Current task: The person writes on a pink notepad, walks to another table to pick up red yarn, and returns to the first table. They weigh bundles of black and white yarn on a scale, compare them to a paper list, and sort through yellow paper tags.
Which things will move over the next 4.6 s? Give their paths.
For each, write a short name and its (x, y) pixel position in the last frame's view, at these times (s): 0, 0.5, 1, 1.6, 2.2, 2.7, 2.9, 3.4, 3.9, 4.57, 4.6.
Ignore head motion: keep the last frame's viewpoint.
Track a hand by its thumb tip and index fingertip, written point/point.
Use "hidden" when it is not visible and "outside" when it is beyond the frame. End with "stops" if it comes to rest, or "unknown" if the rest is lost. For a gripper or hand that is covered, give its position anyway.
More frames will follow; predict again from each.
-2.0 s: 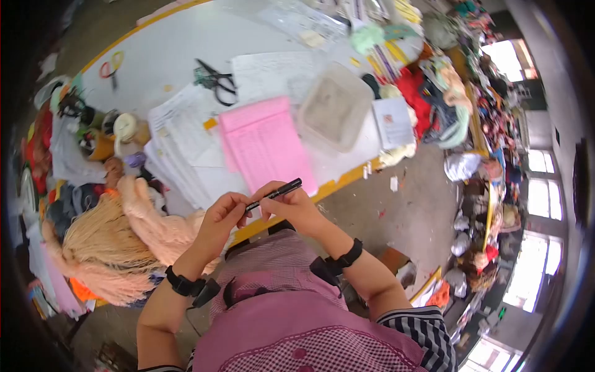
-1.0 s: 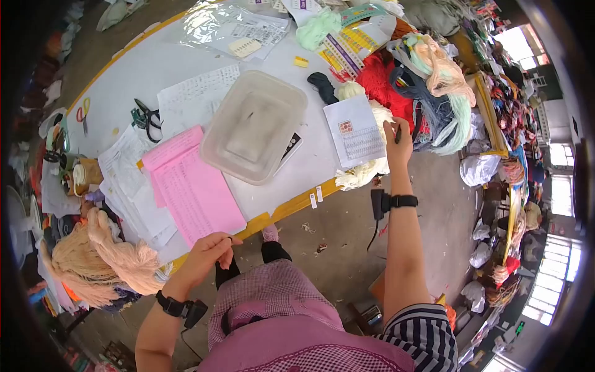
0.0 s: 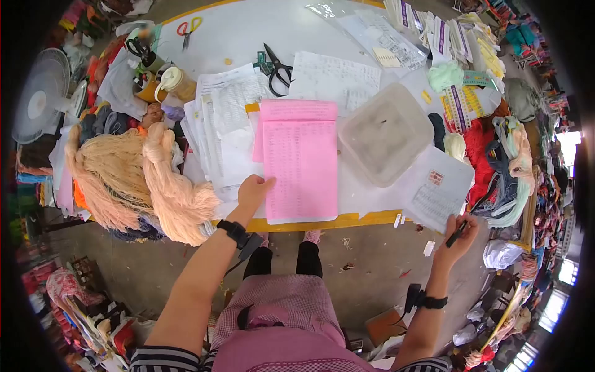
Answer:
black pen: (456, 233) (383, 250) (334, 237) (318, 229) (345, 181) (367, 154) (339, 172) (366, 163) (345, 208) (321, 199) (318, 198)
pink notepad: (299, 163) (299, 163) (299, 163) (299, 163) (299, 163) (299, 163) (299, 163) (299, 163) (299, 163) (284, 177) (283, 177)
printed list with a small red picture: (437, 190) (353, 198) (295, 198) (269, 213) (244, 207) (213, 186) (211, 184) (210, 179) stops
translucent plastic tub: (386, 135) (386, 135) (386, 135) (386, 135) (384, 134) (399, 130) (398, 132) (415, 129) stops
creased white paper sheet: (232, 105) (232, 105) (232, 105) (232, 105) (232, 105) (232, 105) (232, 105) (236, 97) (244, 60) stops
left hand: (270, 178)/(261, 183) (257, 202)/(250, 207) (245, 210)/(243, 212) (220, 195)/(217, 198) (211, 187)/(218, 188) (177, 178)/(173, 178) (176, 164)/(170, 152) (224, 115)/(216, 121) (214, 58)/(212, 67) (245, 155)/(249, 147) (253, 168)/(258, 159)
right hand: (454, 217)/(464, 217) (374, 229)/(391, 225) (316, 228)/(335, 220) (305, 223)/(317, 214) (338, 176)/(351, 166) (361, 153)/(368, 142) (335, 170)/(336, 163) (364, 163)/(365, 157) (341, 207)/(342, 198) (312, 199)/(314, 185) (309, 198)/(312, 184)

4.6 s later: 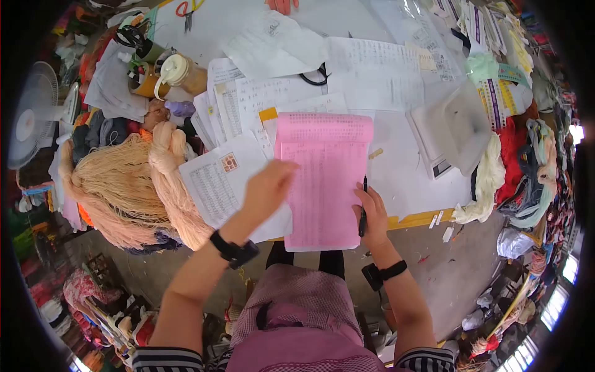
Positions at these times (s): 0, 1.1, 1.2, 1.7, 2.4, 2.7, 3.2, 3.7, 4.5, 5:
black pen: (363, 208) (364, 196) (362, 194) (368, 188) (355, 180) stops
left hand: (291, 177)/(296, 166) (324, 199)/(321, 169) (324, 199)/(319, 167) (328, 199)/(327, 170) stops
right hand: (353, 207)/(357, 193) (352, 183)/(351, 176) (352, 179)/(349, 176) (350, 178)/(355, 171) (338, 168)/(341, 167) stops

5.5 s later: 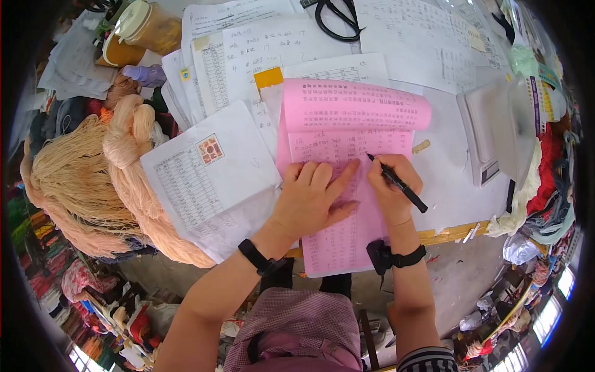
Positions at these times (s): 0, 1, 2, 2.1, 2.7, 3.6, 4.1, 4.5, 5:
black pen: (399, 183) (402, 183) (404, 186) (404, 186) (404, 184) (416, 185) (408, 185) (409, 185) (426, 182)
right hand: (375, 162)/(380, 163) (382, 164)/(389, 159) (385, 165)/(392, 162) (385, 165)/(391, 163) (385, 165)/(392, 164) (396, 167)/(400, 163) (388, 165)/(395, 163) (390, 166)/(395, 164) (405, 165)/(406, 159)

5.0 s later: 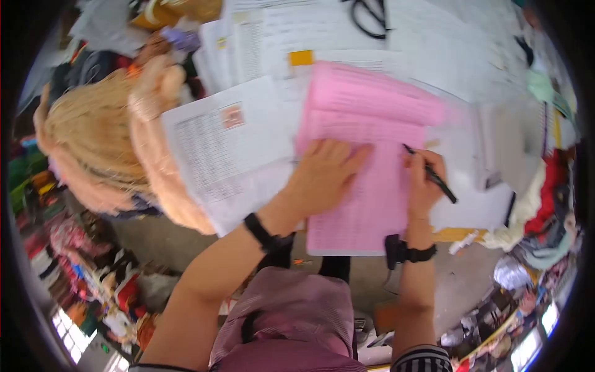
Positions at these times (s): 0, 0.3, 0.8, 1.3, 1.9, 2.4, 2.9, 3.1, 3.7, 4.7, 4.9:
left hand: (355, 177)/(373, 150) (352, 177)/(369, 151) (371, 186)/(383, 160) (378, 189)/(392, 158) unknown
right hand: (415, 156)/(417, 151) (410, 156)/(414, 151) (410, 157)/(413, 150) (410, 156)/(415, 155) (409, 154)/(414, 154) (414, 154)/(417, 155) (419, 155)/(423, 154) stops

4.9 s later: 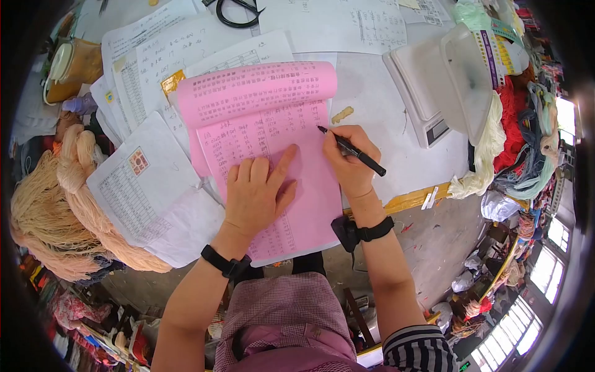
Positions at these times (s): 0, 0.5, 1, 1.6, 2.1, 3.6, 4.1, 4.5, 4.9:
black pen: (353, 152) (372, 141) (418, 197) (389, 307) (45, 194) hidden hidden hidden hidden
black pen cap: hidden hidden (266, 200) (175, 265) (49, 200) hidden hidden hidden hidden
pink notepad: (268, 162) (268, 162) (268, 162) (268, 162) (268, 162) (282, 169) (272, 184) (285, 192) (285, 179)
left hand: (290, 184)/(293, 149) (288, 186)/(292, 150) (274, 195)/(277, 174) (125, 248)/(135, 222) (40, 198)/(46, 198) unknown
right hand: (328, 135)/(335, 134) (347, 127)/(351, 123) (400, 183)/(391, 177) (304, 321)/(296, 320) (38, 205)/(37, 196) (326, 215)/(358, 203) (331, 216)/(330, 200) (360, 186)/(338, 186) (359, 212)/(351, 176)

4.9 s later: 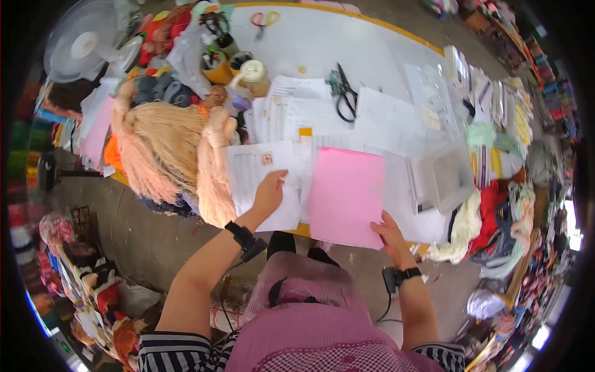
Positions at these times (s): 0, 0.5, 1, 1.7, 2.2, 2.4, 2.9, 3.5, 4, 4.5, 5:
pink notepad: (347, 197) (169, 102) (101, 119) (107, 117) (107, 117) hidden hidden hidden hidden hidden hidden
printed list with a small red picture: (263, 186) (263, 186) (263, 186) (288, 203) (419, 317) (429, 347) outside outside outside outside outside
left hand: (280, 185)/(287, 173) (179, 153)/(178, 147) (108, 141)/(107, 139) (250, 195)/(247, 182) (359, 248)/(361, 246) (406, 291)/(404, 290) (459, 311)/(458, 310) (471, 341)/(470, 340) (473, 351)/(472, 350) outside outside
right hand: (371, 225)/(372, 210) (221, 147)/(224, 124) (303, 191)/(303, 190) (307, 213)/(315, 213) (412, 325)/(415, 319) (416, 354)/(420, 349) outside outside outside outside outside

